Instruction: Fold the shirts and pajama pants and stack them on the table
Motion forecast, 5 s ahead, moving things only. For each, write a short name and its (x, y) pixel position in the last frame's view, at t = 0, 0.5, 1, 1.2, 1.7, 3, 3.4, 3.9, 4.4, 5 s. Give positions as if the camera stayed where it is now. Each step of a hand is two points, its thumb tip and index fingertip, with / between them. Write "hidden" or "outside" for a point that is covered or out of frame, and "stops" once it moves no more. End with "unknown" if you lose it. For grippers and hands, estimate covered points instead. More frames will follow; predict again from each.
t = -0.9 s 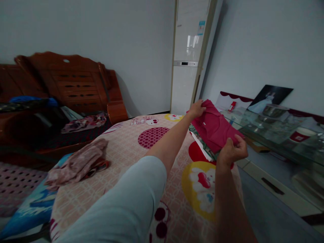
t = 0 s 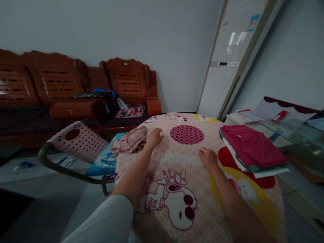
pink and red floral shirt: (130, 141) (127, 142) (172, 139) (173, 141) (179, 144) (187, 146) (184, 146) (187, 147) (184, 146) (183, 157)
left hand: (161, 136)/(163, 132) (146, 130)/(145, 131) (193, 146)/(194, 148) (184, 141)/(186, 139) (170, 135)/(172, 131) (175, 144)/(177, 139) (174, 144)/(176, 140) (160, 135)/(163, 133) (163, 138)/(165, 134) (182, 160)/(183, 161)
right hand: (200, 151)/(199, 153) (200, 149)/(200, 151) (195, 150)/(193, 145) (199, 150)/(197, 151) (205, 145)/(204, 147) (217, 145)/(215, 145) (203, 149)/(202, 145) (216, 145)/(215, 146) (199, 149)/(199, 145) (208, 150)/(211, 138)

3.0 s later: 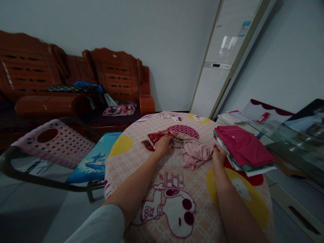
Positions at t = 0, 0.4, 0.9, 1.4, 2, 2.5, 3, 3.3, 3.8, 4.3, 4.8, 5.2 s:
pink and red floral shirt: (183, 146) (180, 146) (183, 148) (181, 147) (181, 159) (184, 173) (179, 166) (177, 137) (173, 135) (172, 136) (174, 138) (175, 139)
left hand: (170, 144)/(173, 139) (169, 145)/(172, 141) (155, 135)/(157, 133) (158, 138)/(160, 134) (180, 163)/(180, 163) (190, 153)/(189, 144) (185, 135)/(183, 133) (174, 128)/(174, 122) (161, 139)/(156, 137) (158, 138)/(158, 138) (152, 144)/(155, 139) (149, 146)/(145, 147)
right hand: (213, 145)/(210, 145) (199, 149)/(198, 146) (212, 146)/(210, 147) (195, 150)/(194, 145) (204, 150)/(206, 138) (198, 147)/(200, 132) (199, 144)/(200, 138) (197, 146)/(196, 140) (186, 154)/(185, 146) (198, 148)/(195, 147) (218, 150)/(216, 150) (206, 158)/(206, 160)

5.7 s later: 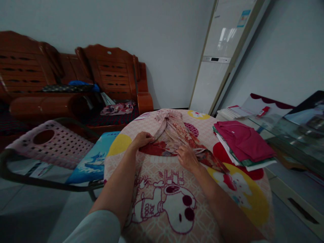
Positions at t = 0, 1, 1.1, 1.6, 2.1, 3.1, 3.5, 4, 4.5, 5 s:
pink and red floral shirt: (174, 138) (171, 149) (171, 150) (174, 150) (172, 149) (169, 149) (169, 150) (173, 150) (169, 152) (162, 153)
left hand: (154, 139)/(152, 141) (136, 144)/(135, 146) (136, 144)/(135, 146) (156, 128)/(156, 126) (145, 127)/(143, 126) (126, 155)/(126, 155) (116, 172)/(123, 154) (150, 152)/(152, 146) (176, 137)/(176, 136) (178, 135)/(181, 132)
right hand: (178, 155)/(176, 155) (168, 196)/(154, 192) (164, 201)/(153, 194) (160, 199)/(151, 193) (152, 204)/(148, 192) (150, 192)/(149, 191) (151, 195)/(144, 194) (152, 185)/(146, 183) (214, 158)/(215, 158) (184, 164)/(181, 163)

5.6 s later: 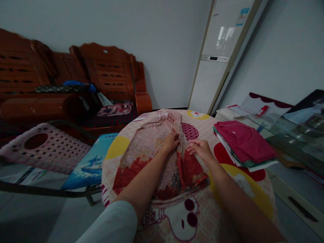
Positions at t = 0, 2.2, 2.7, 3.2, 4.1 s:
pink and red floral shirt: (161, 157) (165, 163) (166, 163) (166, 163) (165, 157)
right hand: (190, 144)/(189, 143) (207, 128)/(205, 129) (205, 127)/(203, 127) (199, 126)/(200, 126) (203, 135)/(204, 138)

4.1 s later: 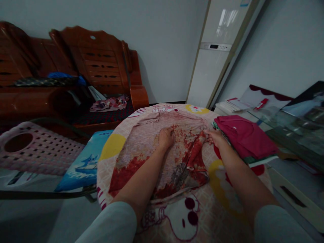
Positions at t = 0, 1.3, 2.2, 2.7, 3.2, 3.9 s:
pink and red floral shirt: (164, 154) (164, 152) (172, 153) stops
right hand: (203, 130)/(204, 134) (213, 154)/(215, 153) (244, 171)/(243, 172) (219, 138)/(216, 139) (207, 132)/(210, 131) (210, 132)/(208, 131)

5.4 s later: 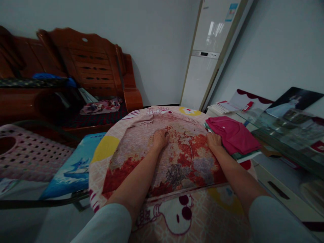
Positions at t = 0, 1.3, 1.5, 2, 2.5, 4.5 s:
pink and red floral shirt: (168, 154) (171, 152) (171, 152) (171, 152) (169, 153) (185, 153)
left hand: (167, 136)/(168, 133) (166, 152)/(169, 145) (168, 168)/(172, 158) (142, 167)/(145, 157) (114, 170)/(110, 170) (162, 114)/(163, 112)
right hand: (206, 137)/(207, 138) (207, 149)/(205, 150) (207, 150)/(205, 151) (207, 150)/(205, 152) (203, 151)/(201, 152) (172, 190)/(162, 192)

